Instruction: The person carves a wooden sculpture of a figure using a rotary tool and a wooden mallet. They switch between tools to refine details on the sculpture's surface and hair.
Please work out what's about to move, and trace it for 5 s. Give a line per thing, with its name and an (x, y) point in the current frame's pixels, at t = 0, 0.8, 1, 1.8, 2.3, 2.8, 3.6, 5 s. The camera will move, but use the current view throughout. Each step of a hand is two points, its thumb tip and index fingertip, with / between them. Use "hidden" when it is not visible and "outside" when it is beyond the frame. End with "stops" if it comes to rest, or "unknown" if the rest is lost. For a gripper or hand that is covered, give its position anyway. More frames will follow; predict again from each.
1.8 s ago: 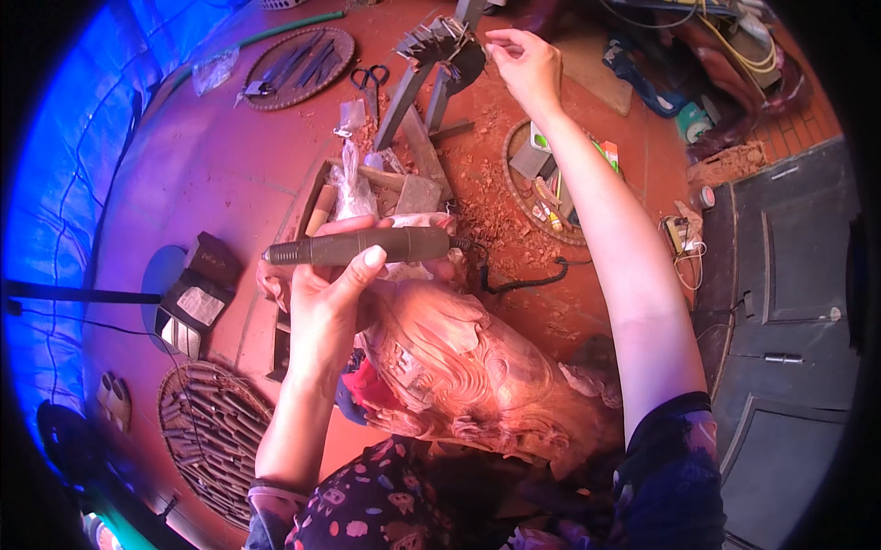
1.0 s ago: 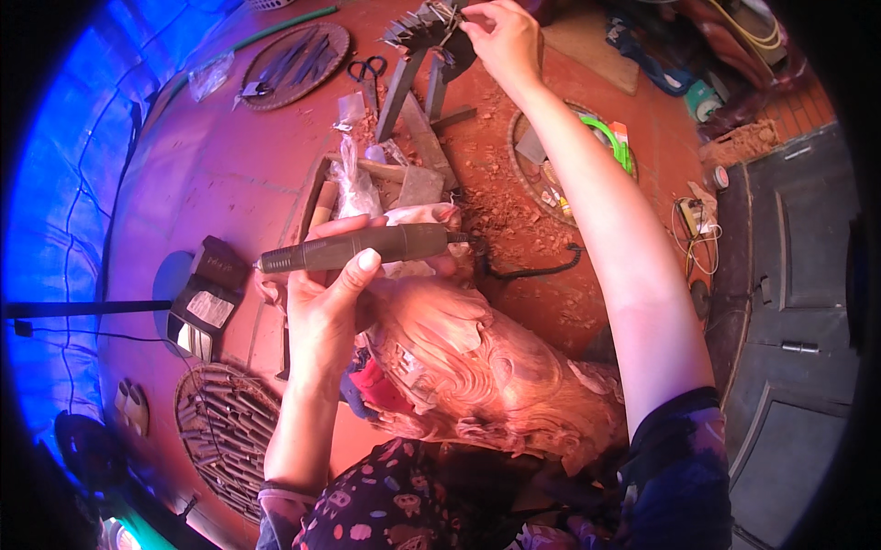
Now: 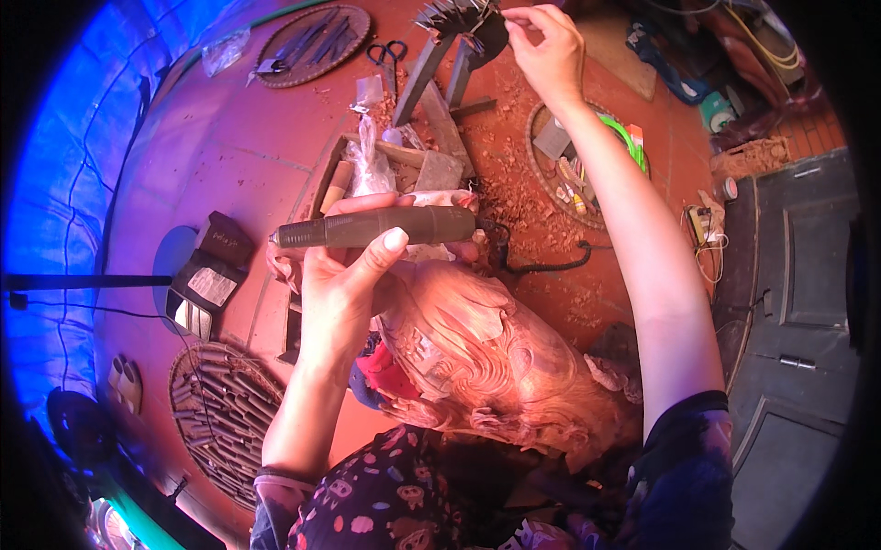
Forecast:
dark rotary tool handpiece: (376, 227) (376, 228) (376, 228) (376, 229) (386, 204) (558, 203) (536, 199) (480, 155)
small metal carving bit: hidden hidden hidden hidden (542, 2) (574, 119) (547, 134) hidden
left hand: (403, 235)/(388, 197) (395, 236)/(377, 198) (394, 237)/(376, 199) (394, 235)/(382, 196) (407, 209)/(393, 168) (575, 250)/(572, 174) (558, 249)/(549, 182) (470, 126)/(474, 129)
right hand: (514, 24)/(510, 14) (515, 18)/(518, 13) (488, 12)/(489, 8) (484, 6)/(486, 3) outside (570, 64)/(557, 62) (552, 107)/(535, 90) (483, 108)/(485, 104)

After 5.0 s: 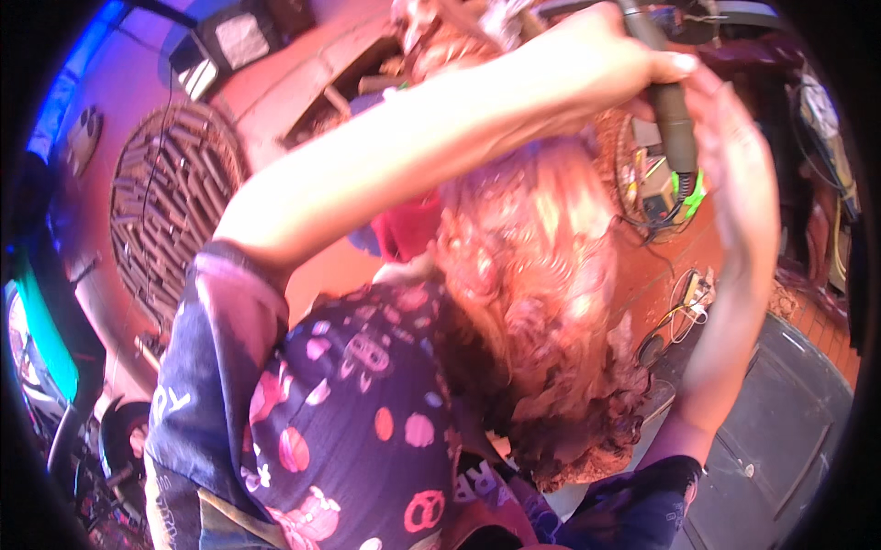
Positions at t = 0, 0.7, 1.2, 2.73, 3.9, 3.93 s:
dark rotary tool handpiece: (666, 94) (669, 54) (599, 98) (734, 286) (660, 363) (659, 363)
small metal carving bit: hidden hidden outside (719, 134) (600, 276) (598, 276)
left hand: (696, 74)/(677, 75) (680, 44)/(673, 31) outside/(590, 20) (751, 194)/(717, 274) (487, 171)/(501, 179) (487, 174)/(501, 183)
right hand: (709, 74)/(686, 68) (673, 113)/(647, 113) (674, 148)/(646, 136) (668, 320)/(752, 192) (605, 315)/(643, 301) (605, 314)/(643, 301)

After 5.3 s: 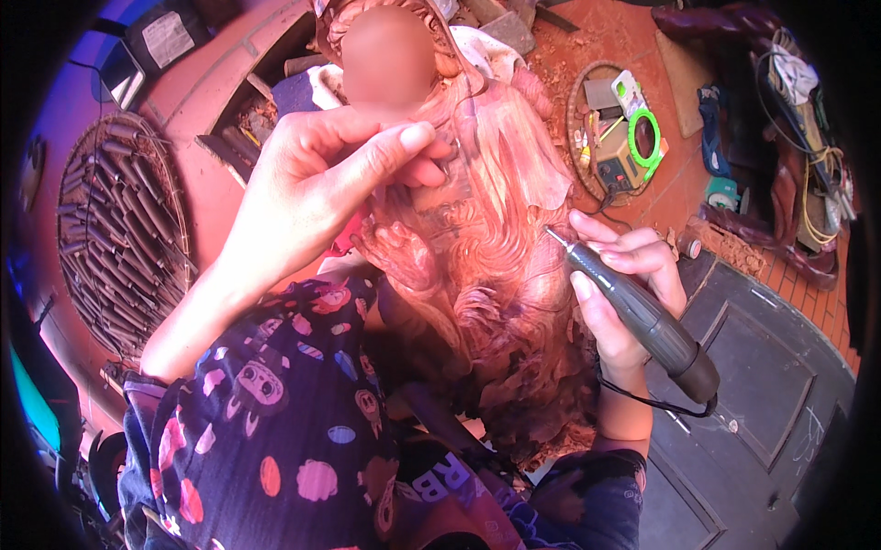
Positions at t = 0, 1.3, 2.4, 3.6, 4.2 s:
dark rotary tool handpiece: (643, 318) (629, 338) (640, 323) stops
small metal carving bit: (556, 236) (542, 250) (554, 238) (544, 246) (552, 242)
left hand: (418, 137)/(438, 147) (413, 142)/(431, 149) (408, 143)/(423, 152) (402, 145)/(420, 151) (400, 145)/(419, 152)
right hand: (573, 284)/(607, 264) (567, 299)/(592, 281) (573, 286)/(605, 269) (570, 287)/(596, 274) (573, 289)/(605, 270)

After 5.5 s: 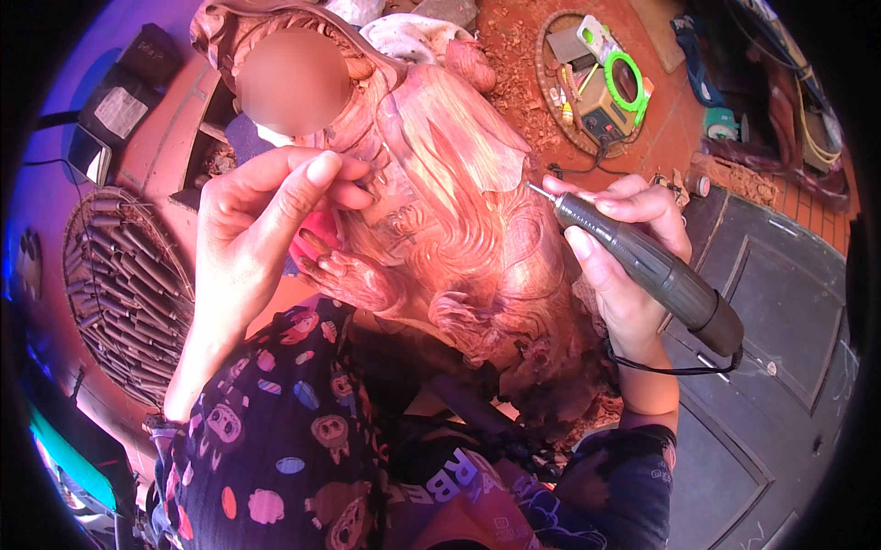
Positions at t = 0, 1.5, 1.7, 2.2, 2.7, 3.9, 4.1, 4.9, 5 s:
dark rotary tool handpiece: (652, 269) (646, 287) (643, 293) (642, 293) (638, 294) (636, 288) (632, 295) (633, 293) (637, 288)
small metal carving bit: (541, 191) (537, 203) (531, 212) (534, 211) (528, 213) (528, 204) (522, 215) (521, 215) (527, 205)
right hand: (570, 240)/(604, 214) (567, 260)/(602, 233) (562, 265)/(595, 237) (563, 267)/(596, 241) (562, 266)/(593, 242) (553, 264)/(589, 235) (550, 265)/(583, 239) (552, 266)/(584, 237) (556, 265)/(591, 231)

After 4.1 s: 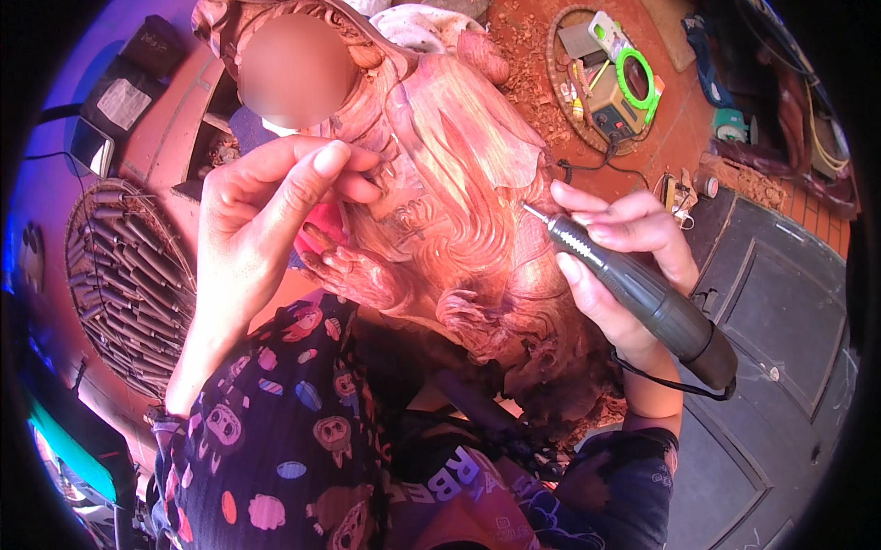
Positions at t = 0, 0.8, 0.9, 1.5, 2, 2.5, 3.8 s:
dark rotary tool handpiece: (644, 297) (646, 295) (649, 291) (648, 289) (649, 290) (645, 296) (621, 388)
small metal carving bit: (534, 212) (533, 211) (540, 201) (541, 197) (543, 199) (536, 214) (565, 267)
right hand: (561, 263)/(597, 238) (564, 264)/(597, 236) (567, 264)/(604, 230) (568, 265)/(607, 229) (570, 262)/(606, 231) (566, 267)/(599, 238) (560, 326)/(611, 314)

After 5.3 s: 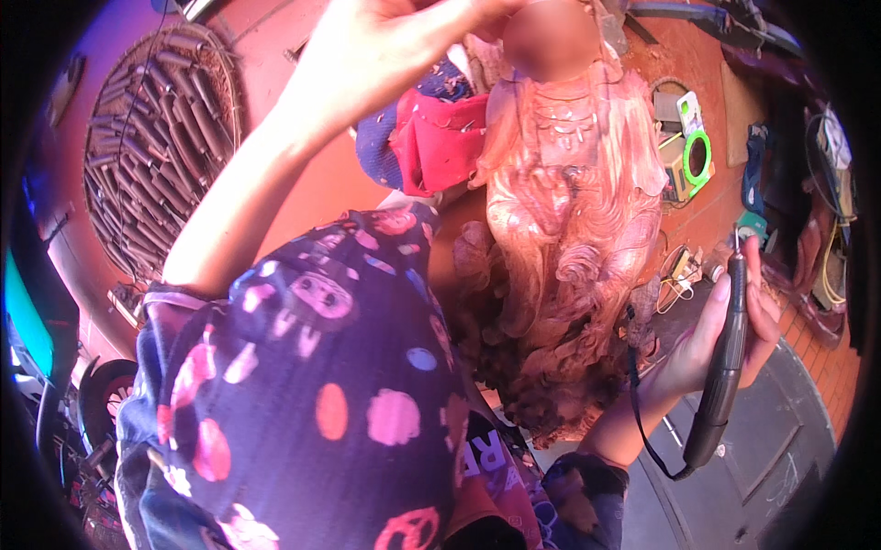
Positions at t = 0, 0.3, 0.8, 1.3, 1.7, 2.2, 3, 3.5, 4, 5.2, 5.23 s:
dark rotary tool handpiece: (724, 360) (714, 388) (731, 365) (716, 393) (700, 374) (657, 359) (644, 347) (640, 348) (647, 347) (640, 348) (640, 348)
small metal carving bit: (736, 242) (716, 288) (728, 285) (722, 314) (673, 285) (653, 246) (646, 235) (632, 230) (635, 231) (645, 234) (645, 234)
left hand: (489, 4)/(497, 17) (268, 82)/(269, 70) (279, 124)/(272, 93) (280, 124)/(274, 92) (273, 119)/(263, 90) (265, 123)/(256, 95) stops
right hand: (725, 281)/(748, 291) (712, 336)/(731, 337) (728, 342)/(750, 319) (718, 363)/(735, 346) (679, 338)/(698, 331) (639, 287)/(664, 290) (623, 275)/(656, 277) (620, 274)/(647, 273) (620, 271)/(653, 271) stops

